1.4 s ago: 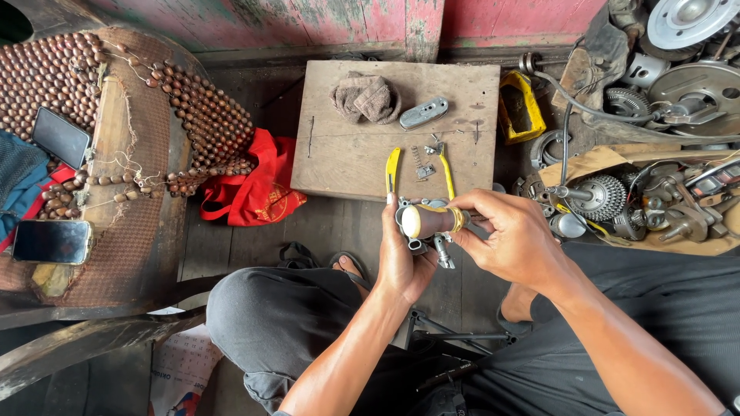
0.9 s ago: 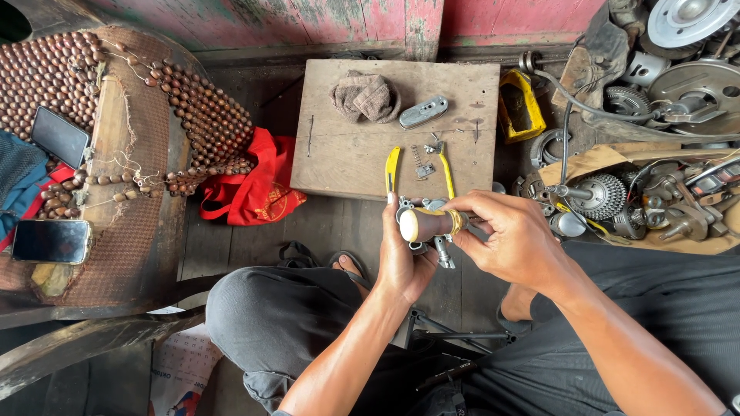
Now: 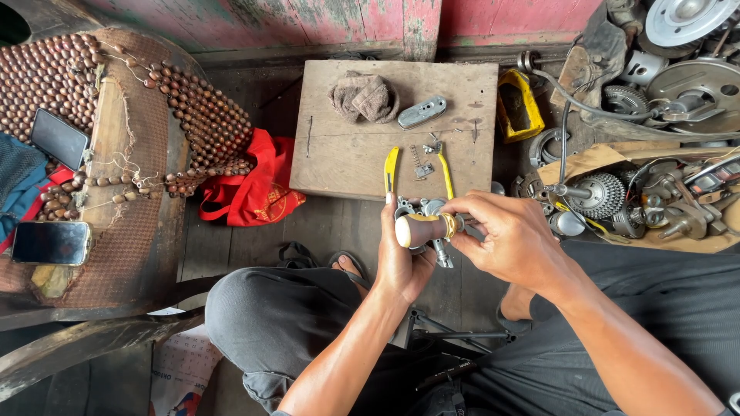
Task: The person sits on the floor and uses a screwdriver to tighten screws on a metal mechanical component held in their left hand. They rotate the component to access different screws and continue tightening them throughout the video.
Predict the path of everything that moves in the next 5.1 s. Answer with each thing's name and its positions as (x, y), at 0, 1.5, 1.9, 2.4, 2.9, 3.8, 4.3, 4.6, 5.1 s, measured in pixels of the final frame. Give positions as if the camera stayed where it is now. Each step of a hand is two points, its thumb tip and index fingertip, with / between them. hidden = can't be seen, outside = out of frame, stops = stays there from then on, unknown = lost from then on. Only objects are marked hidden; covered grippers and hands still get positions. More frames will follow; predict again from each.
screwdriver with yellow and brown handle: (431, 229) (469, 180) (485, 167) (470, 185) (437, 220) (434, 226) (432, 230) (427, 233) (447, 201)
small round metal cap: hidden (436, 212) (437, 213) (438, 214) hidden hidden (432, 207) (432, 207) (448, 180)
right hand: (453, 231)/(447, 219) (454, 203)/(460, 192) (467, 196)/(462, 188) (455, 210)/(457, 196) (445, 217)/(442, 209) (440, 218)/(441, 211) (439, 222)/(441, 212) (445, 229)/(445, 215) (447, 216)/(452, 196)

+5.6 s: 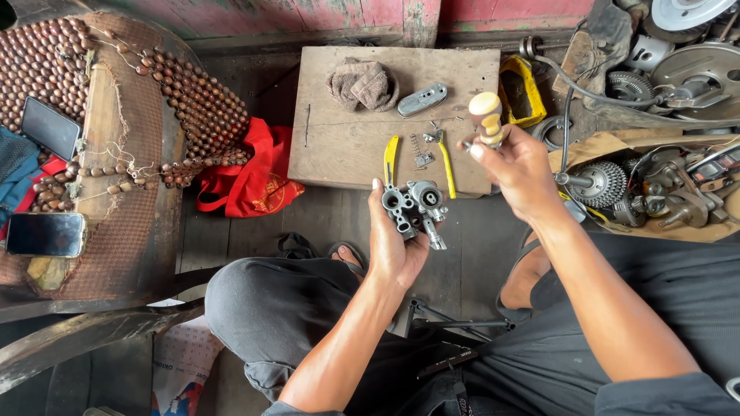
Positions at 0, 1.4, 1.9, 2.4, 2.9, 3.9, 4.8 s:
screwdriver with yellow and brown handle: (489, 124) (469, 150) (470, 153) (460, 110) (430, 163) (476, 153) (475, 157)
small round metal cap: (466, 146) (471, 170) stops
right hand: (470, 144)/(478, 139) (476, 167)/(478, 166) (476, 167)/(483, 164) (450, 127)/(462, 130) (428, 192)/(432, 184) (480, 169)/(482, 170) (481, 170)/(481, 170)

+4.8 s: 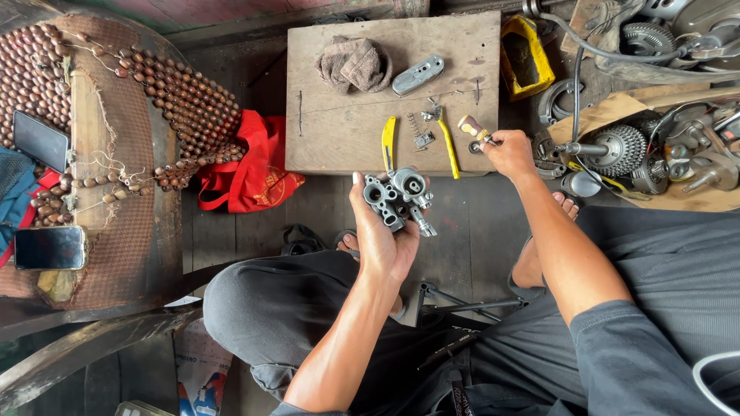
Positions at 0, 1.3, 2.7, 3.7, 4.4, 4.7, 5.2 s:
grey metal carburetor body: (397, 199) (395, 200) (420, 206) (429, 207) stops
screwdriver with yellow and brown handle: (478, 132) (479, 130) (577, 71) (555, 179) (541, 199) (547, 184) (548, 209)
left hand: (356, 173)/(388, 176) (353, 173)/(386, 176) (377, 177)/(408, 181) (389, 179)/(418, 184) (387, 181)/(415, 185) stops
right hand: (485, 146)/(485, 145) (482, 145)/(485, 145) (592, 115)/(554, 37) (548, 189)/(524, 178) (498, 204)/(504, 194) (518, 196)/(513, 166) (511, 205)/(509, 208)

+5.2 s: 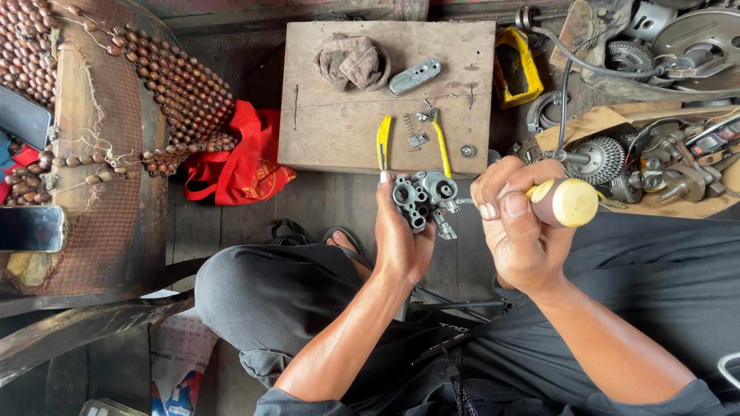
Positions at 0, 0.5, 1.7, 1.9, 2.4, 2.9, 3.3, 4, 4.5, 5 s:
grey metal carburetor body: (424, 201) (427, 204) (434, 207) (435, 210) (437, 209) (434, 210) (433, 209) (430, 209) (420, 202) (423, 202)
screwdriver with yellow and brown handle: (546, 199) (550, 213) (552, 227) (554, 231) (566, 195) (558, 201) (553, 203) (543, 196) (527, 195) (498, 194)
left hand: (384, 173)/(408, 179) (388, 180)/(409, 183) (393, 185)/(416, 189) (395, 183)/(421, 190) (398, 182)/(421, 188) (396, 181)/(419, 186) (396, 182)/(419, 187) (394, 182)/(416, 186) (383, 174)/(407, 180) (387, 171)/(412, 179)
right hand: (511, 194)/(508, 197) (510, 197)/(514, 212) (506, 215)/(517, 234) (506, 223)/(518, 243) (522, 193)/(523, 209) (514, 201)/(516, 213) (512, 204)/(511, 213) (511, 205)/(523, 188) (489, 194)/(475, 172) (466, 215)/(481, 176)

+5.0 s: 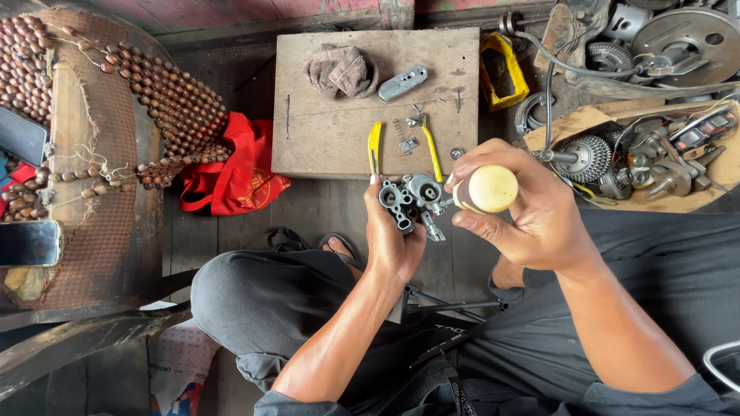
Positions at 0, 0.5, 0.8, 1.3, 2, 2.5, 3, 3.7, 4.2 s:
grey metal carburetor body: (412, 203) (417, 205) (432, 210) (437, 213) (438, 215) (450, 226) (455, 231) (453, 229) (443, 221)
screwdriver with yellow and brown handle: (476, 192) (510, 183) (508, 165) (489, 167) (482, 175) (509, 184) (527, 213) (521, 218) (493, 204)
left hand: (375, 175)/(400, 181) (381, 175)/(408, 184) (393, 179)/(421, 190) (398, 180)/(428, 189) (403, 181)/(433, 194) (420, 193)/(442, 204) (437, 194)/(455, 209) (434, 190)/(456, 207) (419, 183)/(447, 197)
right hand: (447, 213)/(459, 174) (460, 193)/(466, 187) (461, 182)/(466, 175) (450, 184)/(459, 177) (446, 192)/(465, 144) (473, 187)/(473, 183) (483, 194)/(488, 210) (478, 212)/(486, 214) (455, 207)/(452, 177)

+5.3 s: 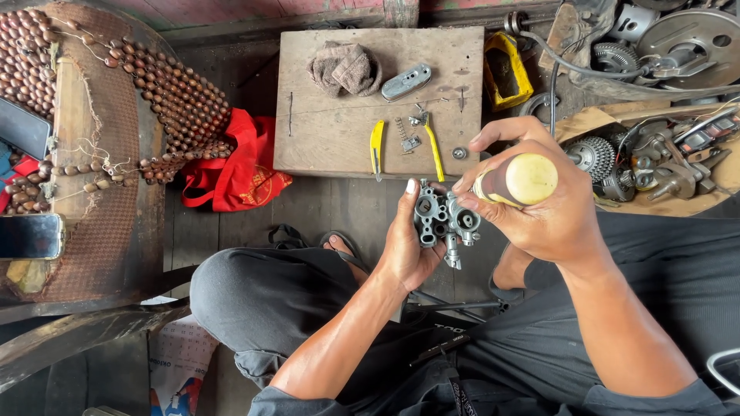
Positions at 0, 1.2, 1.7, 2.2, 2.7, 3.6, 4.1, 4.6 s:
grey metal carburetor body: (445, 217) (444, 220) (438, 216) (420, 204) (405, 198) (403, 194) (413, 196) (412, 196)
screwdriver with yellow and brown handle: (501, 184) (504, 191) (533, 178) (474, 148) (452, 169) (489, 133) (557, 154) (531, 164)
left hand: (413, 179)/(443, 193) (413, 180)/(441, 188) (405, 179)/(436, 185) (383, 174)/(411, 182) (364, 172)/(392, 177) (369, 178)/(397, 173) (373, 174)/(413, 169) (371, 174)/(418, 169)
right hand: (458, 194)/(468, 182) (463, 208)/(465, 194) (479, 191)/(478, 181) (462, 181)/(461, 179) (445, 199)/(448, 197) (481, 165)/(464, 158) (504, 180)/(496, 159) (486, 192)/(475, 168)

